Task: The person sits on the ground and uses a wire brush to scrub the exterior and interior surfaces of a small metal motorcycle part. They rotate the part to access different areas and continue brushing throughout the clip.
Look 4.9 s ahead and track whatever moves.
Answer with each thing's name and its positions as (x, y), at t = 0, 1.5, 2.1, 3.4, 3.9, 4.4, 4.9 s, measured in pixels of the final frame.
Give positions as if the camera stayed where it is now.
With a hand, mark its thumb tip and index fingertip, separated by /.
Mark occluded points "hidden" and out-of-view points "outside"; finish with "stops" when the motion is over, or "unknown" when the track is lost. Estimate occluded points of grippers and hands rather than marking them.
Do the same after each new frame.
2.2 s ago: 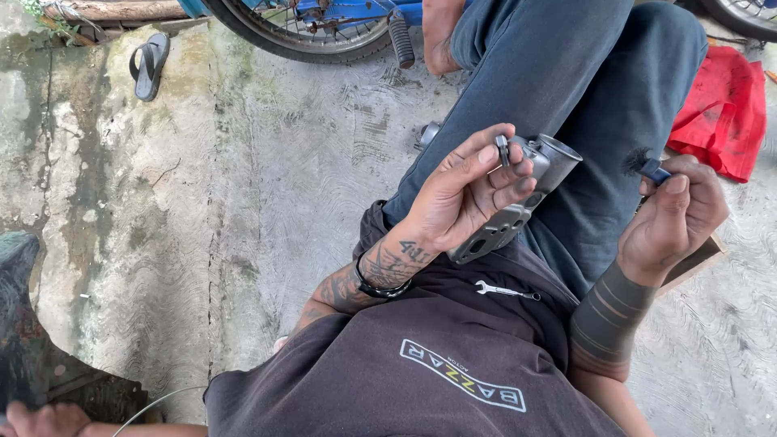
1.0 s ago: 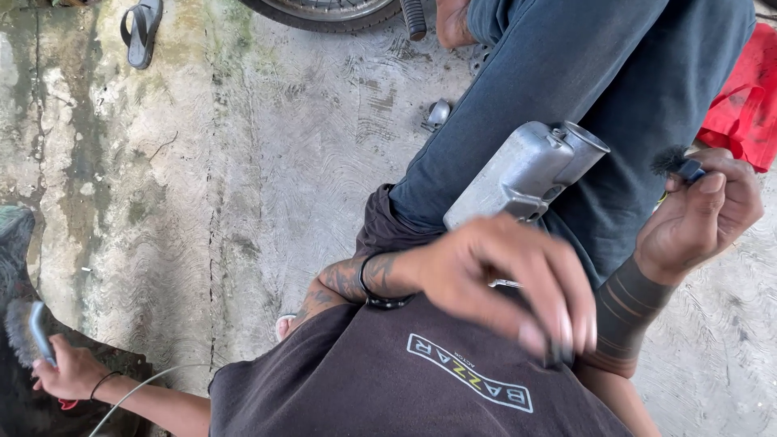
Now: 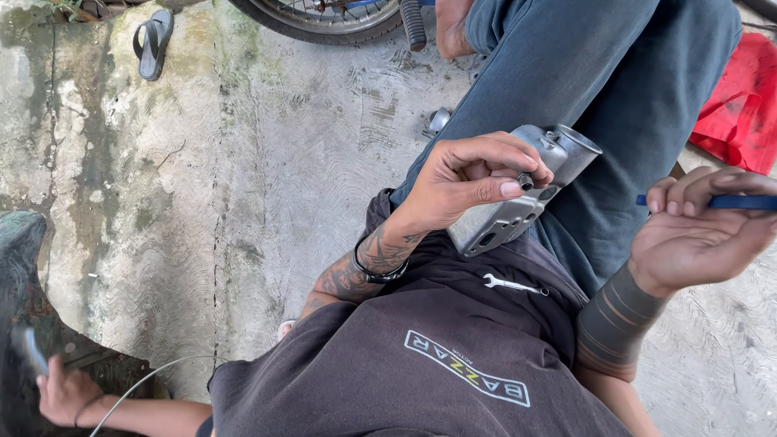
small dark metal fitting: (526, 182) (532, 153) (536, 163) (534, 172) (533, 175) (536, 175) (545, 171)
blue-handled wire brush: (736, 202) (643, 218) (627, 205) (586, 193) (589, 198) (585, 202) (605, 185)
left hand: (519, 190)/(534, 169) (518, 155)/(538, 141) (528, 171)/(537, 152) (535, 186)/(530, 160) (533, 188)/(531, 164) stops
right hand: outside/(720, 186) (662, 226)/(635, 195) (640, 208)/(615, 191) (616, 202)/(606, 189) (612, 213)/(608, 197) (598, 217)/(599, 196) (609, 199)/(621, 183)

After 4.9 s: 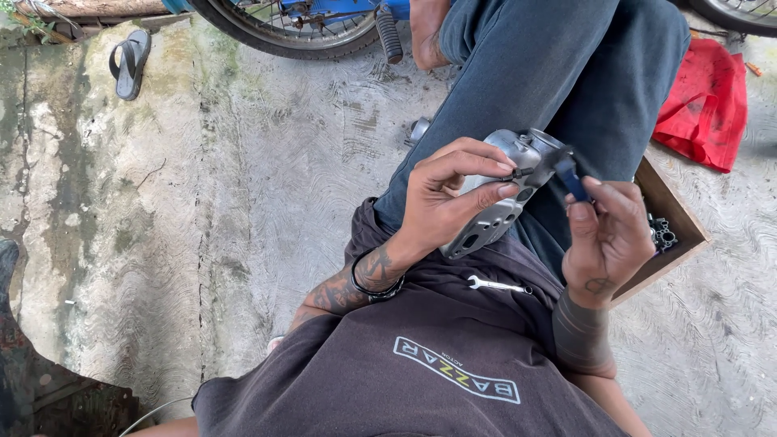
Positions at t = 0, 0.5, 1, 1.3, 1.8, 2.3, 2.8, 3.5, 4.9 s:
small dark metal fitting: (517, 175) (512, 173) (499, 163) (482, 151) (495, 160) (493, 156) (500, 166) (504, 169) (522, 190)
blue-handled wire brush: (575, 186) (554, 193) (556, 192) (555, 186) (540, 198) (563, 182) (561, 184) (558, 197) (598, 186)
left hand: (512, 192)/(505, 173) (514, 192)/(501, 175) (502, 182)/(487, 165) (483, 168)/(466, 155) (486, 165)/(481, 157) (478, 154)/(483, 155) (488, 166)/(489, 157) (498, 176)/(502, 157) (511, 195)/(523, 181)
right hand: (580, 199)/(590, 184) (555, 210)/(568, 192) (562, 208)/(571, 190) (562, 202)/(570, 184) (544, 204)/(549, 184) (568, 194)/(572, 173) (568, 193)/(569, 172) (577, 208)/(574, 191) (603, 182)/(616, 184)

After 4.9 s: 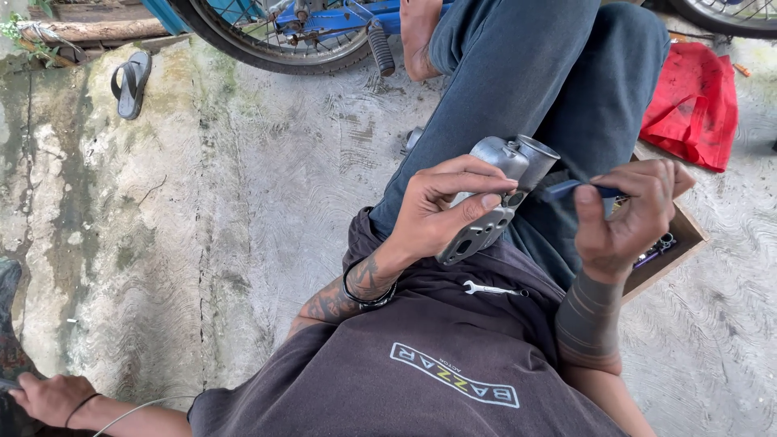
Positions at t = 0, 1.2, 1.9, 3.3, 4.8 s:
small dark metal fitting: (507, 194) (519, 193) (516, 189) (483, 175) (457, 146)
blue-handled wire brush: (583, 188) (562, 209) (566, 191) (641, 178) (595, 182)
left hand: (497, 200)/(508, 186) (512, 205)/(506, 189) (506, 188)/(507, 196) (473, 177)/(480, 175) (453, 147)/(469, 139)
right hand: (587, 185)/(601, 186) (565, 215)/(578, 207) (571, 192)/(584, 190) (655, 182)/(652, 183) (562, 176)/(551, 171)

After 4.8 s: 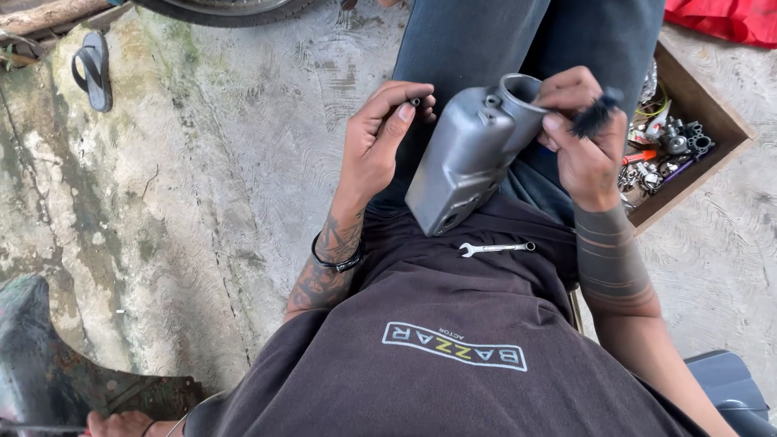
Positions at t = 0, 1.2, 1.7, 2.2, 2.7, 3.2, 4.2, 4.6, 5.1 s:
small dark metal fitting: (415, 102) (434, 125) (428, 134) (440, 132) (432, 133) (437, 131) (420, 119) (444, 123) (434, 138)
blue-handled wire brush: (591, 119) (588, 165) (572, 167) (622, 155) (576, 191) (569, 184) (633, 169) (544, 164) (624, 145)
silver metal motorcycle housing: (474, 152) (456, 181) (450, 175) (457, 177) (445, 188) (452, 186) (445, 173) (469, 169) (473, 170)
left hand: (409, 105)/(428, 91) (424, 129)/(456, 129) (423, 141)/(449, 131) (432, 139)/(462, 127) (422, 138)/(453, 132) (427, 136)/(457, 127) (410, 125)/(443, 115) (435, 128)/(465, 121) (426, 139)/(454, 135)
right hand: (549, 117)/(536, 111) (528, 146)/(517, 147) (527, 139)/(514, 115) (614, 165)/(616, 142) (539, 187)/(509, 184) (523, 182)/(507, 180) (601, 174)/(591, 165) (533, 169)/(479, 175) (626, 153)/(623, 134)

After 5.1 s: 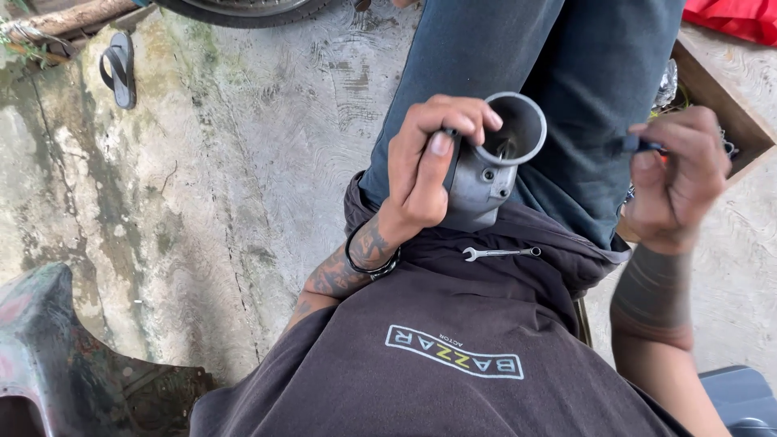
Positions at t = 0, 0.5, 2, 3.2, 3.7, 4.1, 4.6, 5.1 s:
small dark metal fitting: (449, 132) hidden (448, 131) (492, 157) (486, 173) (487, 181) hidden hidden
blue-handled wire brush: (646, 144) (564, 152) (597, 214) (634, 189) (621, 214) (620, 222) (614, 204) (627, 245)
silver metal motorcycle housing: (488, 164) (484, 200) (500, 205) (518, 199) (507, 214) (507, 217) (506, 201) (511, 209)
left hand: (441, 133)/(470, 130) (415, 214)/(440, 212) (442, 140)/(470, 125) (489, 163)/(506, 164) (481, 178)/(501, 181) (479, 185)/(502, 187) (404, 169)/(409, 179) (454, 255)/(422, 202)
right hand: (648, 153)/(645, 133) (550, 173)/(527, 136) (541, 249)/(561, 163) (605, 216)/(597, 137) (581, 245)/(584, 165) (581, 251)/(583, 168) (616, 212)/(592, 148) (599, 249)/(608, 186)

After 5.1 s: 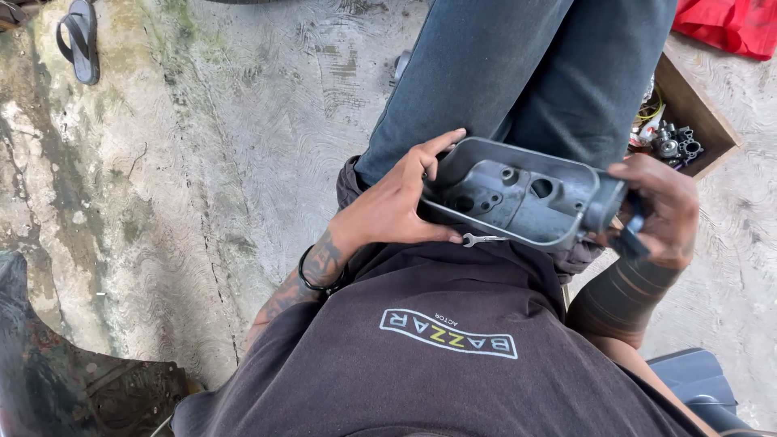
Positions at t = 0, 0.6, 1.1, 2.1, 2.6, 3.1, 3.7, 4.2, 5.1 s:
blue-handled wire brush: (630, 231) (561, 218) (564, 183) (588, 153) (584, 151) (610, 158) (581, 163) (588, 161) (594, 120)
silver metal motorcycle housing: (520, 194) (441, 138) (431, 168) (461, 172) (468, 176) (455, 173) (458, 170) (460, 177) (460, 178)
left hand: (462, 240)/(431, 185) (318, 123)/(377, 65) (417, 257)/(370, 138) (465, 262)/(422, 157) (468, 270)/(425, 170) (456, 261)/(414, 165) (459, 256)/(415, 162) (458, 259)/(416, 164) (460, 260)/(423, 165)
right hand: (602, 234)/(613, 172) (534, 214)/(581, 150) (575, 185)/(568, 180) (525, 169)/(499, 158) (514, 177)/(529, 186) (557, 159)/(530, 142) (514, 160)/(512, 159) (511, 199)/(517, 188) (510, 142)/(516, 161)

